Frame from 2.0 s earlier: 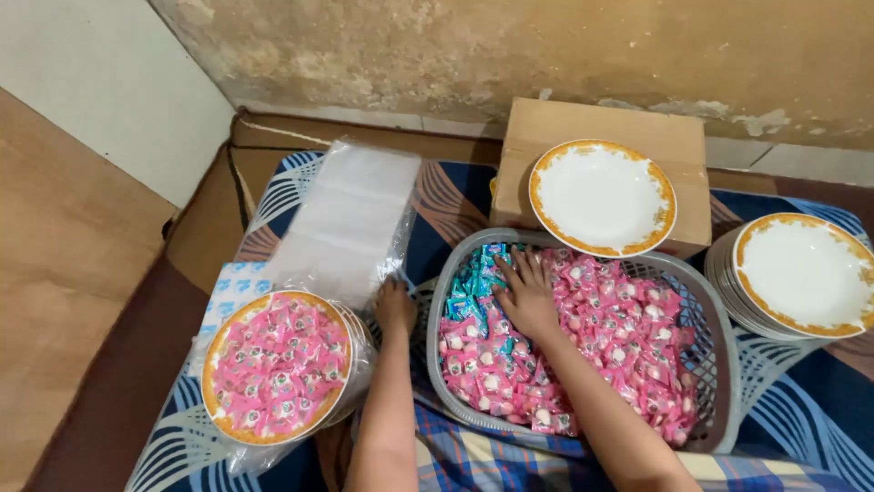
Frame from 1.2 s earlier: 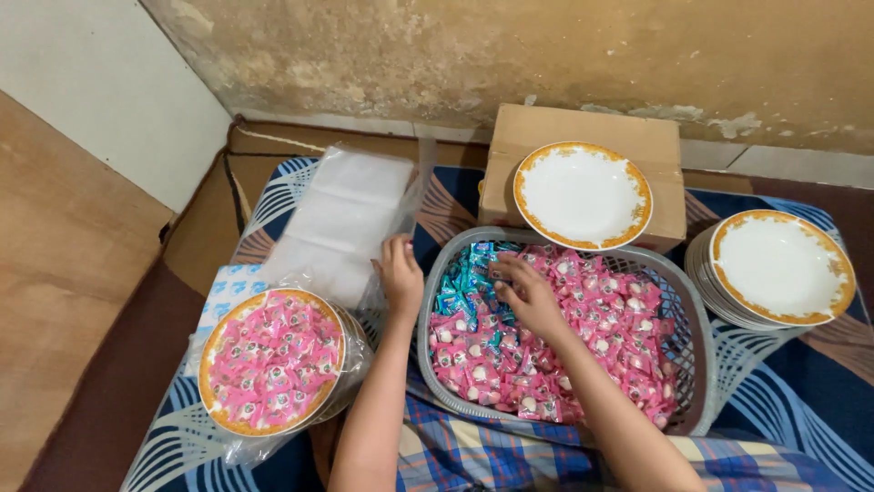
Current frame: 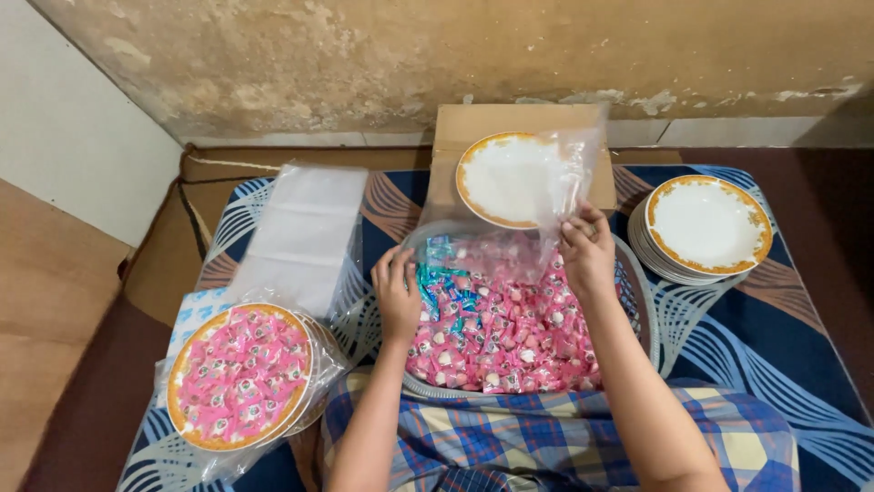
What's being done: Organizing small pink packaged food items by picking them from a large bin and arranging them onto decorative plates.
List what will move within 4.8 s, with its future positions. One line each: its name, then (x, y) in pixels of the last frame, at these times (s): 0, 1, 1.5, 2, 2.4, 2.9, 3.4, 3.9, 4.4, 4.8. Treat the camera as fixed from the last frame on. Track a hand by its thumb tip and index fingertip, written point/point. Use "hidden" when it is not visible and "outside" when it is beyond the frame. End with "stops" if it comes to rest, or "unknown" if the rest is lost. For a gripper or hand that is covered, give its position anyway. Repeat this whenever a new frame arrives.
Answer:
white plate with orange rim: (516, 180) (516, 180) (516, 180) (517, 179) (518, 181) (534, 280) (531, 287) (540, 228) (529, 207) (532, 189)
clear plastic bag: (526, 212) (505, 221) (516, 169) (512, 145) (519, 135) (513, 156) (519, 158) (520, 146) (517, 142) (516, 140)
left hand: (409, 265)/(412, 252) (434, 223)/(447, 217) (454, 202)/(437, 200) (462, 215)/(458, 209) (456, 188)/(451, 201) (456, 182)/(444, 190) (478, 182)/(466, 192) (465, 180)/(469, 176) (474, 192)/(468, 180) (466, 178)/(465, 173)
right hand: (565, 226)/(582, 204) (599, 205)/(595, 223) (580, 210)/(591, 207) (568, 177)/(581, 166) (536, 204)/(555, 191) (572, 275)/(561, 264) (568, 278)/(555, 274) (583, 237)/(580, 226) (568, 223)/(570, 216) (566, 209)/(569, 206)

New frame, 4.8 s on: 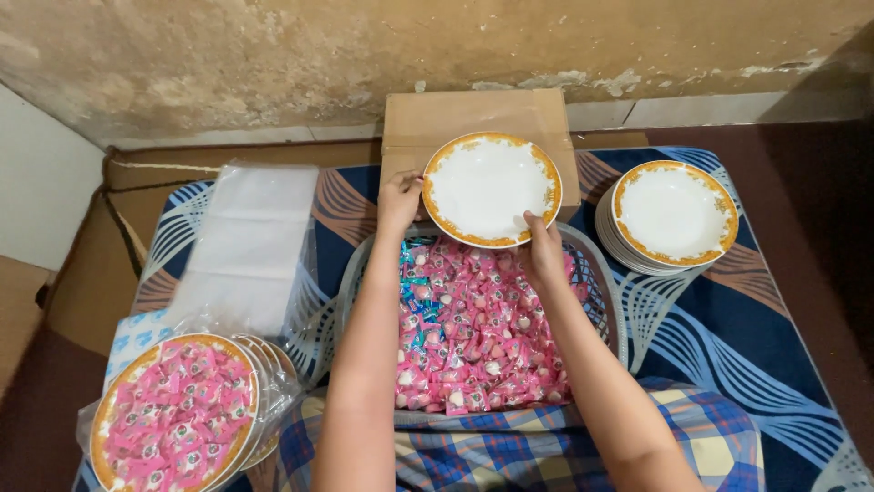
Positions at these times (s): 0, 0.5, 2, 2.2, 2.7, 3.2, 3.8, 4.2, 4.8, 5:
pink wrapped candy: hidden hidden (568, 332) (562, 325) (560, 333) (561, 310) (504, 215) (504, 215) (503, 198) (516, 179)
pink wrapped candy: hidden hidden hidden hidden hidden hidden (556, 252) (539, 222) (480, 208) (480, 208)
pink wrapped candy: hidden hidden (440, 327) (439, 326) (440, 327) (437, 325) (438, 325) (440, 324) (411, 317) (413, 316)
left hand: (420, 179)/(419, 173) (457, 280)/(458, 263) (452, 332)/(449, 315) (452, 330)/(448, 315) (451, 331)/(448, 316) (447, 331)/(444, 317) (449, 332)/(448, 318) (447, 331)/(446, 318) (420, 320)/(417, 307) (422, 319)/(418, 308)
right hand: (528, 212)/(532, 205) (537, 273)/(534, 264) (549, 355)/(563, 305) (548, 346)/(552, 313) (550, 349)/(550, 311) (546, 303)/(550, 296) (562, 271)/(563, 239) (539, 241)/(555, 213) (506, 229)/(493, 221) (500, 215)/(496, 202)

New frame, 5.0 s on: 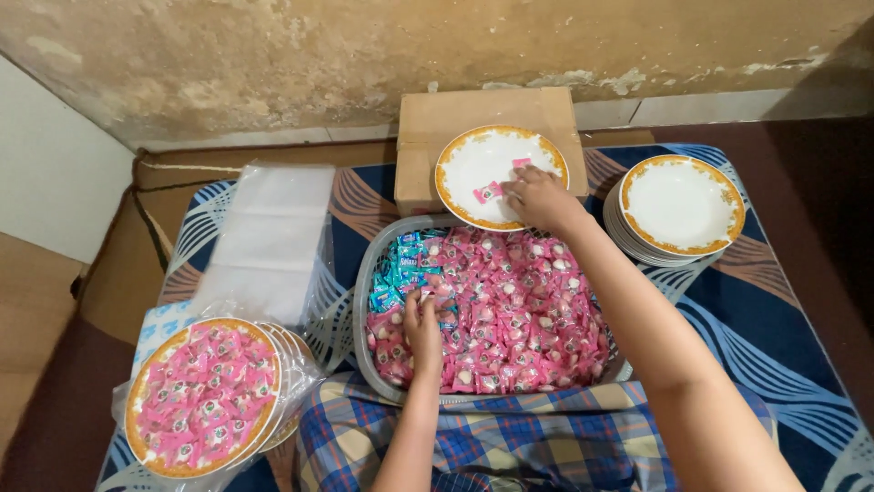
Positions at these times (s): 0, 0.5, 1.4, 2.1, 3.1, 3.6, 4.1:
pink wrapped candy: (488, 193) (498, 173) (505, 163) stops
pink wrapped candy: (425, 294) (427, 294) (426, 295) hidden (484, 192) (491, 179) (499, 168)
pink wrapped candy: hidden hidden hidden (485, 195) (516, 203) stops
left hand: (434, 296)/(430, 287) (435, 297)/(432, 289) (437, 298)/(432, 288) (472, 202)/(482, 192) (478, 195)/(493, 192) (497, 208)/(500, 191) (491, 185)/(500, 173)
right hand: (508, 199)/(503, 188) (496, 202)/(492, 190) (512, 197)/(507, 175) (580, 303)/(574, 294) (574, 301)/(566, 294) stops

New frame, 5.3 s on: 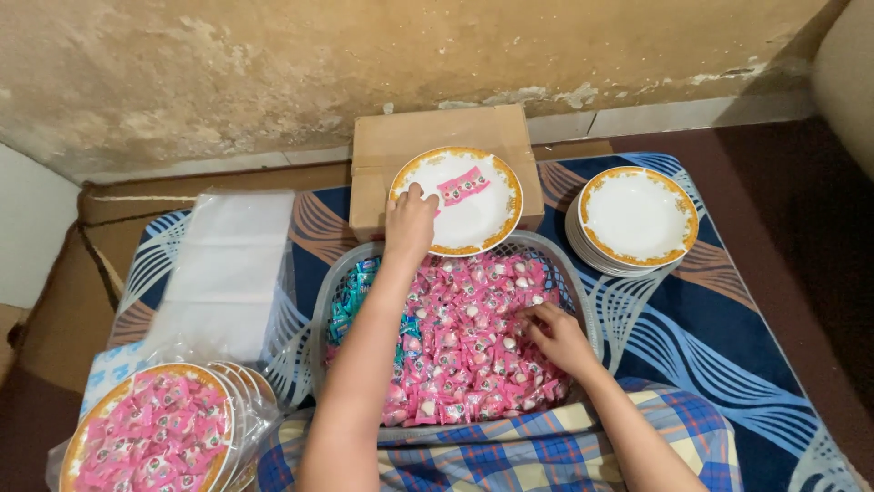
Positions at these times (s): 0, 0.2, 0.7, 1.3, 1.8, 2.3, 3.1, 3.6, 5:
pink wrapped candy: hidden hidden hidden hidden hidden (435, 359) (422, 358) (418, 352) hidden
pink wrapped candy: hidden hidden hidden hidden (533, 339) (535, 345) (525, 335) (529, 330) (461, 220)
left hand: (428, 212)/(432, 208) (434, 216)/(433, 214) (435, 207)/(439, 193) (468, 388)/(473, 356) (448, 370)/(449, 345) (443, 367)/(440, 333) (428, 361)/(410, 319) (435, 355)/(431, 349) (425, 238)/(417, 218)
right hand: (525, 326)/(518, 316) (525, 326)/(516, 316) (525, 327)/(520, 317) (500, 377)/(492, 346) (508, 357)/(514, 342) (546, 320)/(528, 312) (529, 351)/(518, 322) (526, 335)/(525, 319) (463, 243)/(457, 226)

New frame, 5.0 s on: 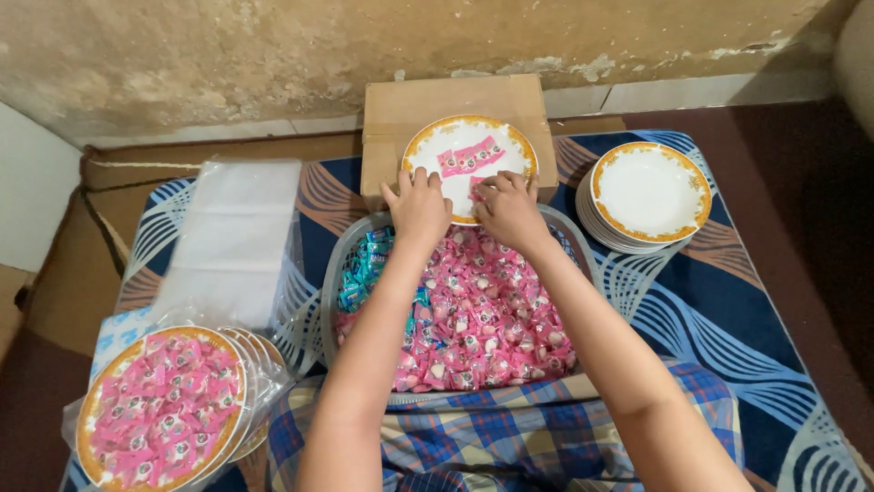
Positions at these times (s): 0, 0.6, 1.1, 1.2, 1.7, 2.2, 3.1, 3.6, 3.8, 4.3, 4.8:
pink wrapped candy: (478, 186) (465, 185) (453, 184) stops
pink wrapped candy: hidden hidden hidden hidden hidden (528, 314) (544, 283) (479, 184) stops
pink wrapped candy: hidden hidden hidden hidden hidden (439, 297) (436, 294) (435, 293) (435, 294) (421, 291) (440, 301)
left hand: (443, 202)/(434, 181) (442, 192)/(437, 172) (424, 208)/(421, 186) (428, 236)/(423, 222) (476, 328)/(483, 316) (444, 303)/(444, 293) (437, 298)/(442, 286) (436, 301)/(442, 292) (437, 300)/(443, 290) (433, 296)/(420, 278) (451, 304)/(447, 292)
right hand: (480, 207)/(475, 191) (472, 210)/(463, 194) (457, 206)/(447, 191) (464, 206)/(449, 189) (521, 315)/(506, 288) (522, 320)/(521, 315) (545, 297)/(537, 269) (488, 184)/(479, 172) (482, 185)/(478, 182) (490, 244)/(485, 246) (492, 285)/(487, 271)

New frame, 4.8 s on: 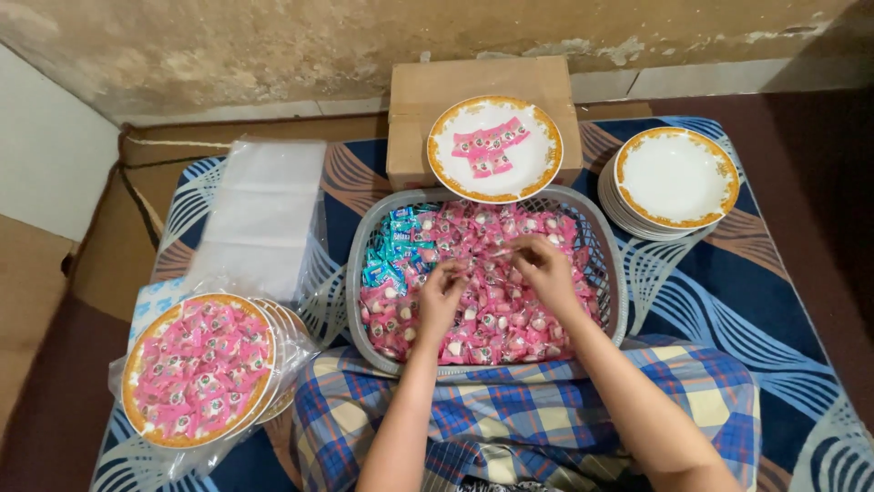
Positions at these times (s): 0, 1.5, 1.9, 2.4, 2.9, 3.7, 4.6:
pink wrapped candy: (459, 276) (462, 157) (462, 159) (463, 162) (464, 164) (463, 164) (456, 167)
pink wrapped candy: (503, 253) (525, 147) (517, 156) (517, 162) (518, 159) (513, 161) (510, 164)
left hand: (469, 279)/(465, 268) (448, 163)/(473, 143) (447, 156)/(458, 154) (455, 172)/(454, 163) (455, 166)/(456, 159) (462, 186)/(471, 171) (476, 293)/(480, 282)
right hand: (510, 261)/(506, 248) (528, 145)/(528, 152) (515, 163)/(514, 157) (521, 166)/(522, 157) (517, 162)/(519, 156) (525, 172)/(516, 154) (538, 307)/(530, 286)

